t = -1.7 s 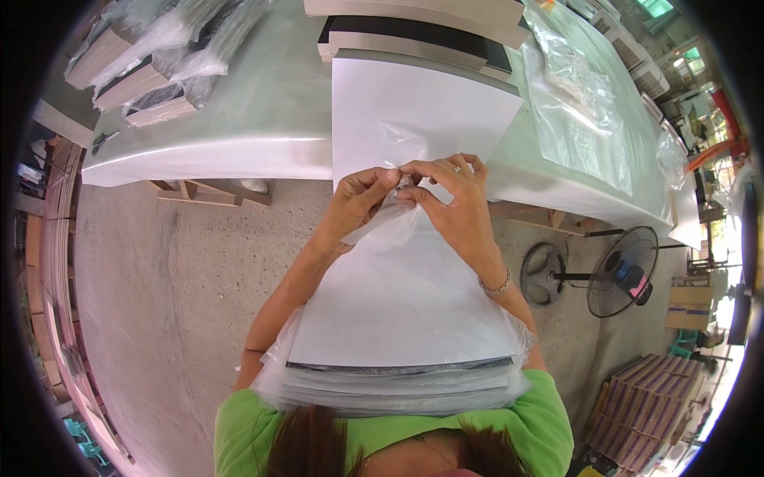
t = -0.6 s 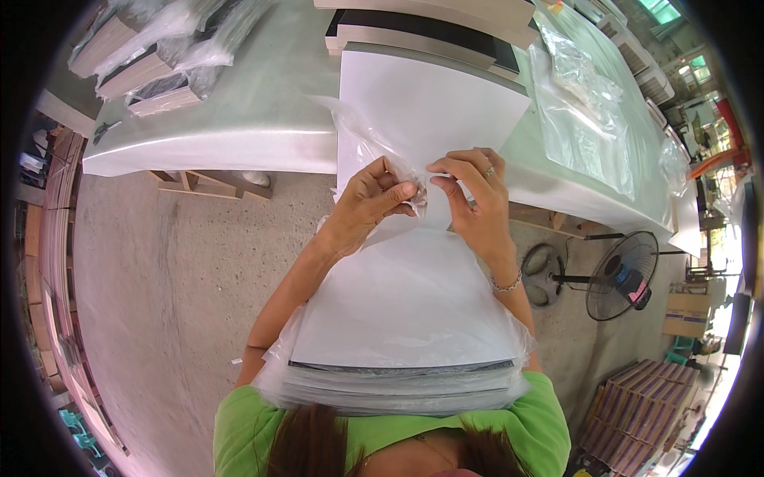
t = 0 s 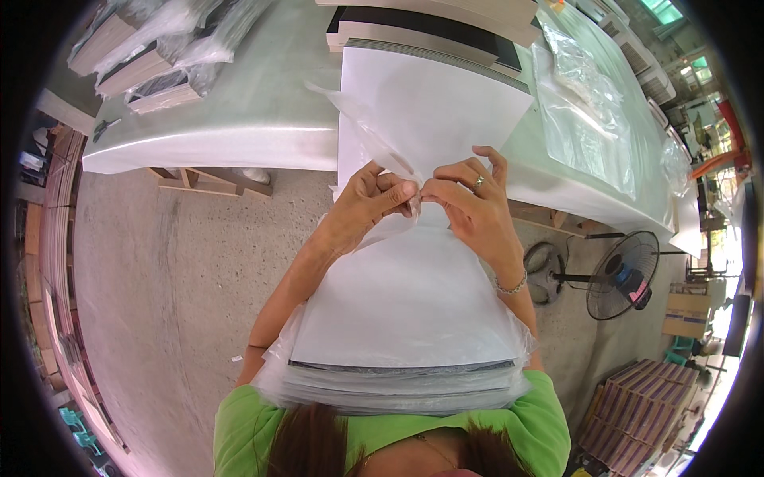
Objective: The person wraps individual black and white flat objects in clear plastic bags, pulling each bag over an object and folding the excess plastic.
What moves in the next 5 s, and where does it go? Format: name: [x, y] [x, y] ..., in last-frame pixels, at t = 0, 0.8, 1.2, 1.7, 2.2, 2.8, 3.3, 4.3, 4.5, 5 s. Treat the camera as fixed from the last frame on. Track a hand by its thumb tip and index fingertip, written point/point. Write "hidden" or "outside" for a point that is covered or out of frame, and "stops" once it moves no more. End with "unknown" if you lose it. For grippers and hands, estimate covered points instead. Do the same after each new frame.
white and black flat board: [425, 119] [425, 119] [425, 119] [425, 119] [425, 119] [425, 119] [425, 119] [419, 147] [423, 157] [401, 284]
clear plastic bag: [388, 161] [389, 163] [417, 200] [432, 193] [438, 220] [454, 232] [403, 207] [434, 99] [441, 115] [403, 278]
left hand: [417, 188]/[413, 172] [405, 196]/[411, 188] [382, 188]/[385, 175] [430, 179]/[417, 162] [379, 205]/[402, 208] [369, 238]/[388, 239] [296, 153]/[321, 128] [299, 105]/[332, 53] [308, 107]/[322, 61] [319, 224]/[329, 217]
right hand: [439, 194]/[433, 191] [433, 197]/[426, 193] [498, 183]/[499, 186] [450, 157]/[454, 156] [519, 156]/[511, 142] [555, 218]/[508, 191] [497, 220]/[451, 213] [538, 122]/[540, 89] [549, 138]/[550, 104] [485, 236]/[480, 227]

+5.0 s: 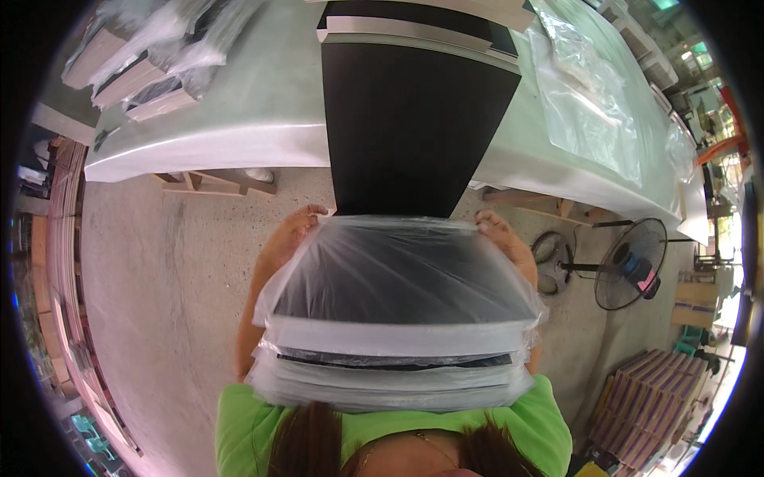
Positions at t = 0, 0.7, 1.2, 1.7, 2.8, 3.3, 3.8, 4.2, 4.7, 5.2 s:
white and black flat board: [399, 280] [397, 298] stops
clear plastic bag: [399, 274] [398, 302] stops
clear plastic bag: hidden [579, 101] [576, 99] [572, 123] [445, 152] [428, 164] [411, 174] [391, 198] [439, 200] [436, 204]
clear plastic bag: hidden hidden hidden hidden hidden hidden hidden [525, 220] [516, 225] [504, 236]
left hand: [316, 222]/[326, 214] [314, 211]/[315, 207] [289, 223]/[291, 218] [316, 178]/[321, 167] [399, 180]/[399, 172] [406, 180]/[409, 185] [387, 172]/[390, 181] [314, 153]/[329, 152] [408, 182]/[414, 197] [421, 205]/[415, 208]
right hand: [486, 225]/[480, 216] [564, 114]/[568, 117] [564, 113]/[568, 122] [567, 125]/[563, 130] [484, 150]/[485, 103] [434, 191]/[442, 147] [425, 189]/[431, 175] [563, 240]/[569, 229] [508, 195]/[517, 180] [429, 216]/[431, 197]

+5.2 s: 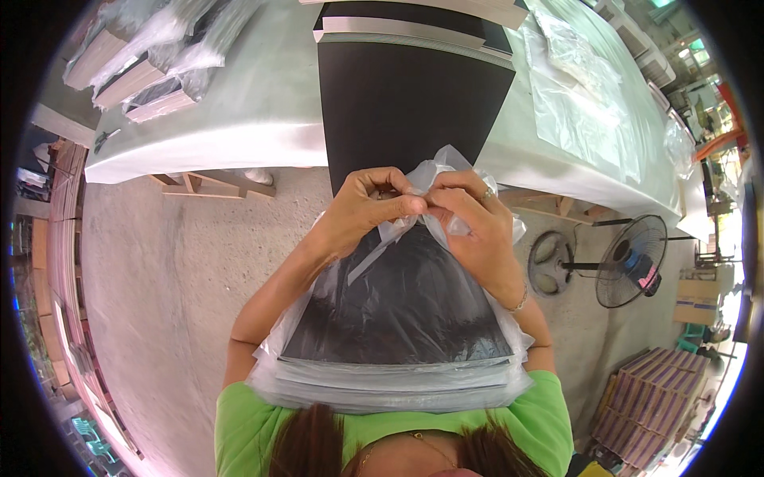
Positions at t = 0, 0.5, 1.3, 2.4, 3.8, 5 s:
white and black flat board: [406, 117] [406, 117] [406, 117] [406, 117] [394, 283] [397, 286]
clear plastic bag: [436, 197] [422, 190] [444, 222] [434, 110] [393, 285] [397, 289]
clear plastic bag: [503, 231] [490, 243] hidden [502, 210] [477, 235] [437, 182]
left hand: [421, 199]/[415, 202] [347, 147]/[330, 141] [351, 169]/[382, 173] [343, 104]/[346, 82] [323, 216]/[330, 214] [387, 120]/[377, 117]
right hand: [429, 210]/[430, 191] [506, 188]/[505, 188] [532, 179]/[497, 171] [546, 140]/[558, 111] [466, 236]/[463, 233] [483, 174]/[485, 134]

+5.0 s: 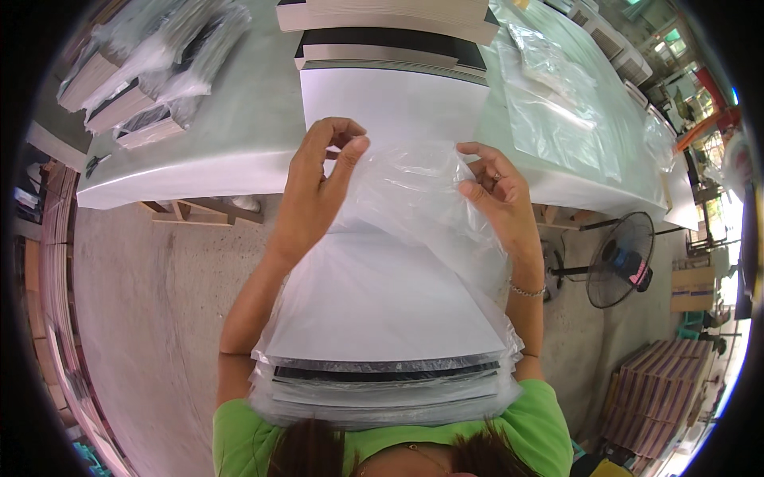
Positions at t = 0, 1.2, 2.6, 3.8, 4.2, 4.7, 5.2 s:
clear plastic bag: [418, 200] [418, 227] [416, 220] [435, 217] [442, 230] [428, 239] [435, 225]
left hand: [367, 145]/[358, 142] [413, 183]/[412, 197] [415, 216]/[412, 227] [342, 165]/[333, 163] [406, 189]/[416, 197] [296, 196]/[329, 183] [316, 241]/[344, 250]
right hand: [462, 190]/[461, 151] [421, 200]/[421, 180] [486, 214]/[492, 194] [493, 201]/[490, 198] [481, 253]/[466, 244] [532, 243]/[504, 227] [549, 195]/[527, 175]

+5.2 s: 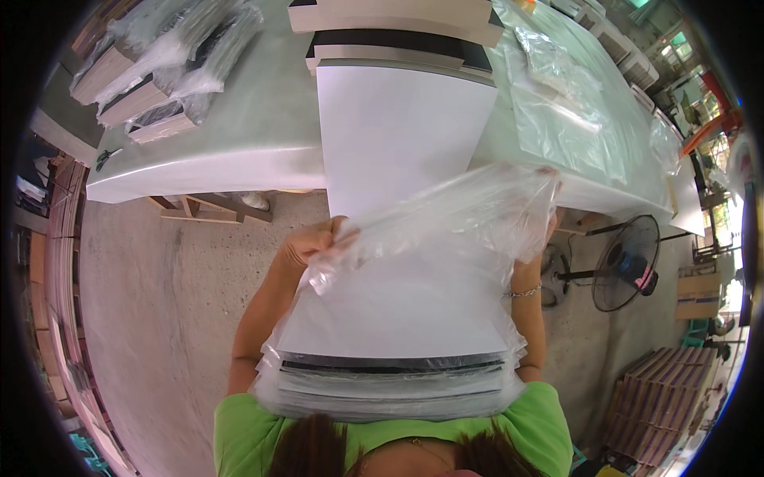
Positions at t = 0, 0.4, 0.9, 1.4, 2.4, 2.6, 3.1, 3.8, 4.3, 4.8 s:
white and black flat board: [400, 136] [400, 136] [400, 136] [397, 157] [391, 305] stops
clear plastic bag: [442, 221] [402, 219] [413, 125] [407, 111] [391, 307] stops
clear plastic bag: hidden hidden [492, 235] [479, 200] [488, 242] [471, 218] [440, 212] [427, 224] stops
left hand: [325, 236]/[351, 245] [271, 177]/[310, 159] [310, 125]/[314, 103] [293, 127]/[320, 81] [328, 208]/[331, 208] [408, 201]/[409, 196] [418, 220]/[409, 213] [422, 203]/[418, 209] [428, 195]/[424, 205] [424, 193]/[420, 203]
right hand: [555, 194]/[532, 174] [522, 260]/[488, 242] [516, 158]/[519, 145] [521, 122]/[517, 95] [527, 181]/[497, 173] [548, 166]/[489, 133] [523, 172]/[465, 139] [480, 203]/[435, 155] [471, 213]/[435, 175] [455, 212]/[440, 177]

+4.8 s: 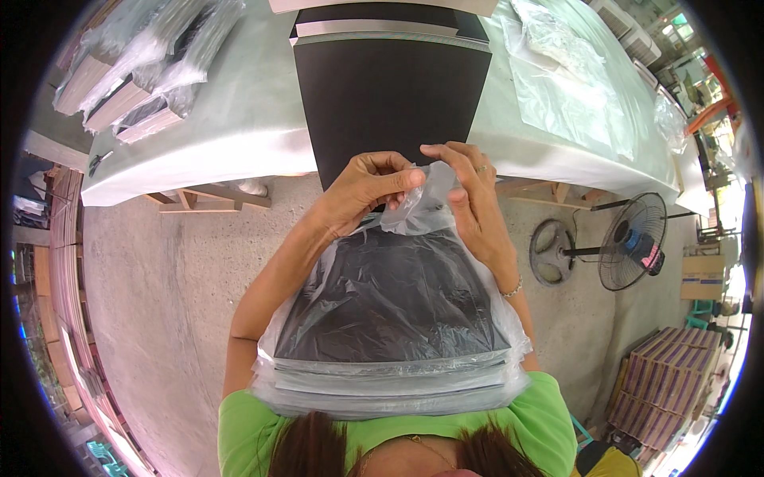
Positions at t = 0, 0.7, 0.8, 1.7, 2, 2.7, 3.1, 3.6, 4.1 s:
clear plastic bag: [423, 203] [423, 209] [424, 210] [419, 211] [424, 199] [420, 192] [437, 199] [425, 166] [394, 150]
left hand: [416, 170]/[413, 181] [420, 169]/[426, 186] [419, 166]/[427, 185] [403, 164]/[415, 196] [400, 162]/[413, 194] [401, 169]/[406, 169] [316, 170]/[357, 169] [300, 141]/[329, 127] [240, 159]/[280, 122]
right hand: [451, 189]/[433, 152] [432, 179]/[432, 172] [431, 179]/[432, 173] [420, 184]/[418, 173] [429, 178]/[433, 169] [443, 175]/[441, 181] [520, 138]/[496, 133] [547, 177]/[506, 178] [537, 148]/[515, 133]

